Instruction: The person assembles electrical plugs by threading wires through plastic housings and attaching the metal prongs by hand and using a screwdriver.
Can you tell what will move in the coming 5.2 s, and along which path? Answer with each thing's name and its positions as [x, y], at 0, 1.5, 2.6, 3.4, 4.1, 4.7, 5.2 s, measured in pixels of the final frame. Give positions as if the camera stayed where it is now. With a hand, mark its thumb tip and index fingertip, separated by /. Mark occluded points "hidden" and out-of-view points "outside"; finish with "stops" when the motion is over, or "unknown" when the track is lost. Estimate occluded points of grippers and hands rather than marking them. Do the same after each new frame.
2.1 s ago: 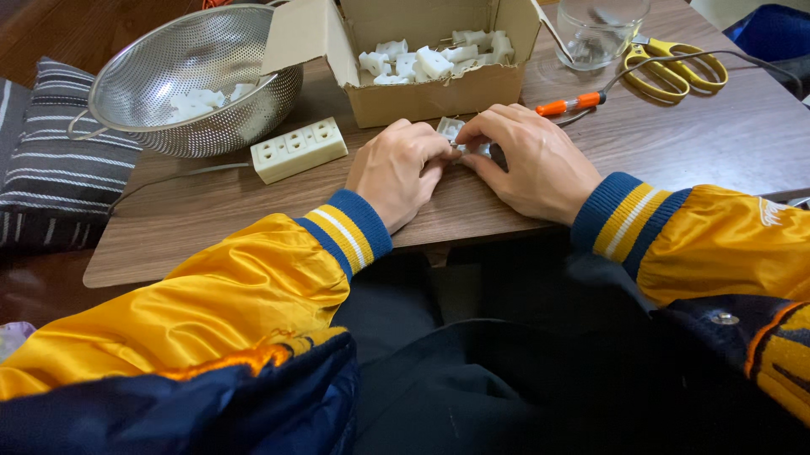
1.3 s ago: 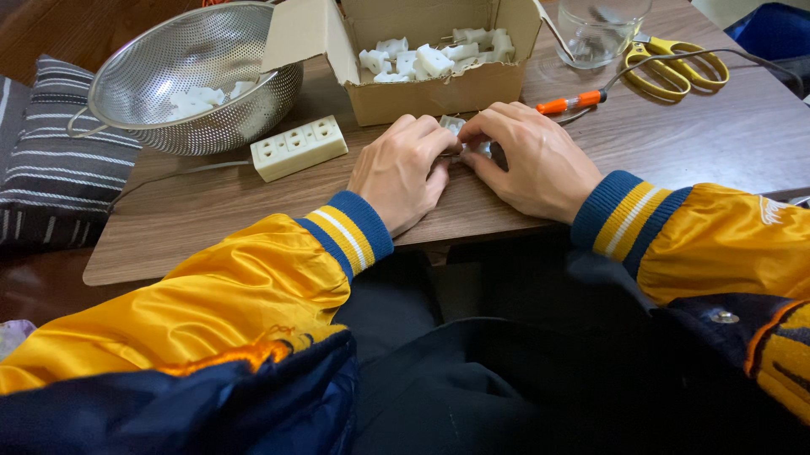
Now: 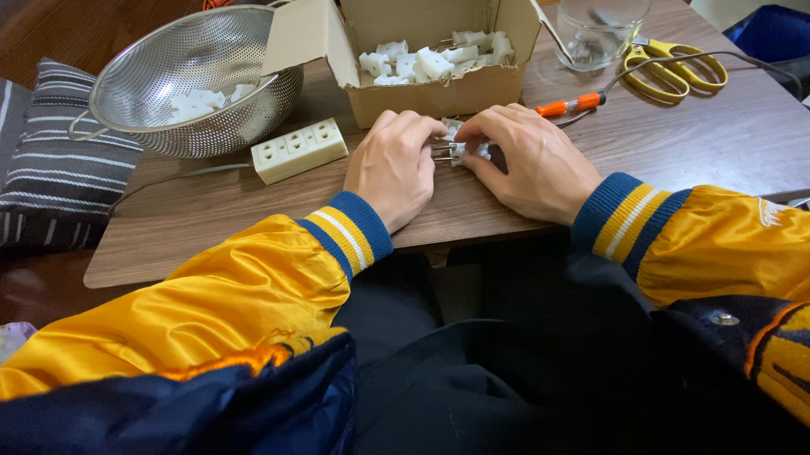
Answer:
left hand: [424, 149]/[442, 138] [426, 161]/[447, 154] [441, 146]/[451, 134] [452, 174]/[454, 151] stops
right hand: [470, 163]/[465, 144] [471, 166]/[470, 149] [478, 139]/[474, 133] [469, 145]/[471, 142] [480, 150]/[479, 135] [478, 144]/[473, 134] [476, 143]/[475, 140]

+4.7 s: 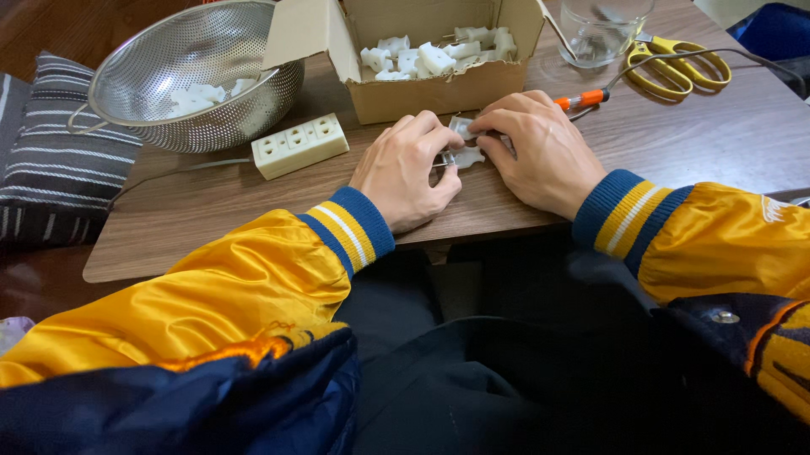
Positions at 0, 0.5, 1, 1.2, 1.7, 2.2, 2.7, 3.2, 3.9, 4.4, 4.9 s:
white plug cover half: [462, 128] [461, 126] [462, 128] [462, 127] [459, 125] [459, 115] [459, 117] [468, 124] [464, 132] [473, 141] [472, 145]
left hand: [455, 169]/[456, 148] [453, 170]/[456, 149] [456, 170]/[460, 150] [457, 171]/[460, 149] [455, 168]/[460, 149] [455, 168]/[462, 148] [456, 168]/[463, 149] [455, 169]/[461, 146] [460, 169]/[453, 155] [457, 163]/[454, 127] [459, 163]/[457, 130]
right hand: [480, 140]/[475, 130] [478, 139]/[477, 136] [481, 146]/[480, 136] [477, 141]/[480, 139] [481, 140]/[476, 132] [477, 143]/[472, 131] [479, 141]/[475, 133] [485, 137]/[481, 116] [470, 145]/[475, 129] [474, 154]/[471, 126] [470, 162]/[468, 141]

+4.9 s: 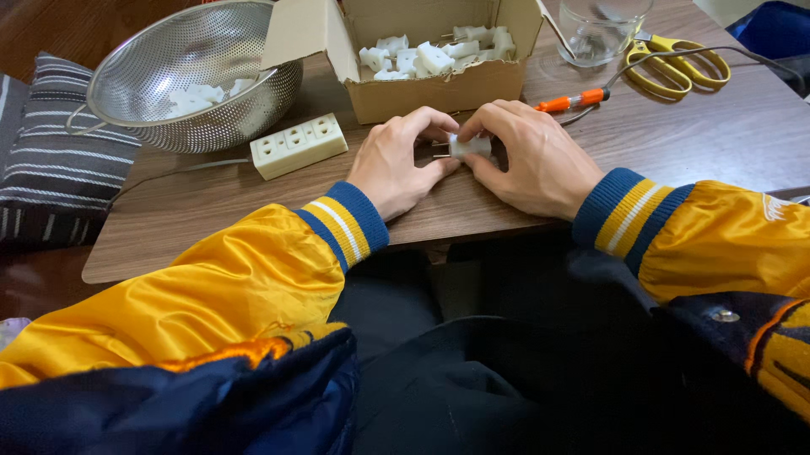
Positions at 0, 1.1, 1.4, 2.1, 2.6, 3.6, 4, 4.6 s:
white plug body with metal prongs: [467, 149] [468, 146] [467, 141] [465, 136] [466, 135] [449, 157] stops
white plug cover half: [471, 145] [472, 142] [471, 137] [469, 133] [470, 132] [451, 155] stops
left hand: [458, 163]/[456, 130] [461, 152]/[452, 141] [468, 162]/[460, 131] [454, 149]/[452, 130] [441, 133]/[447, 98] [422, 138]/[420, 143] [419, 137]/[419, 142] [424, 143]/[424, 142]
right hand: [469, 162]/[467, 141] [476, 159]/[471, 134] [477, 151]/[477, 131] [470, 148]/[470, 130] [466, 142]/[477, 138] [460, 153]/[458, 150] stops

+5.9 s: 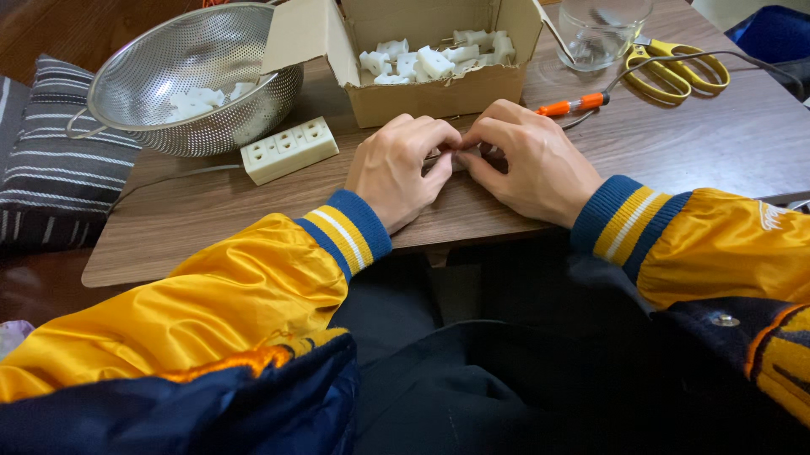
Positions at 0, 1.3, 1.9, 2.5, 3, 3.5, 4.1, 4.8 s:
white plug body with metal prongs: [454, 159] [455, 158] [455, 157] [457, 154] [457, 154] [457, 153] [434, 129] [435, 129]
white plug cover half: [456, 157] [457, 155] [456, 154] [458, 151] [459, 151] [458, 150] [436, 127] [438, 127]
left hand: [449, 153]/[454, 151] [455, 155]/[454, 158] [454, 160]/[455, 155] [453, 158]/[452, 159] [454, 163]/[456, 157] [455, 162]/[454, 149] [439, 139]/[426, 134] [440, 138]/[425, 134]
right hand: [469, 156]/[467, 147] [471, 154]/[469, 143] [473, 152]/[469, 143] [473, 152]/[472, 141] [476, 152]/[470, 126] [474, 151]/[473, 132] [458, 156]/[457, 129] [455, 163]/[452, 134]

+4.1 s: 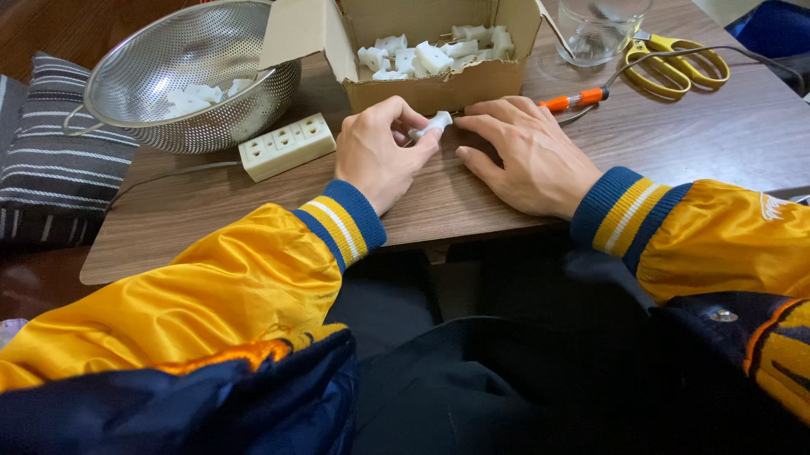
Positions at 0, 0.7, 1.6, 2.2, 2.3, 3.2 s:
white plug body with metal prongs: [433, 125] [434, 125] [436, 124] [444, 129] stops
white plug cover half: [435, 123] [437, 122] [439, 121] [445, 126] stops
right hand: [458, 151]/[457, 125] [454, 159]/[451, 130] [463, 154]/[453, 143] [466, 154]/[462, 149] [467, 154]/[463, 147] [463, 156]/[467, 154]

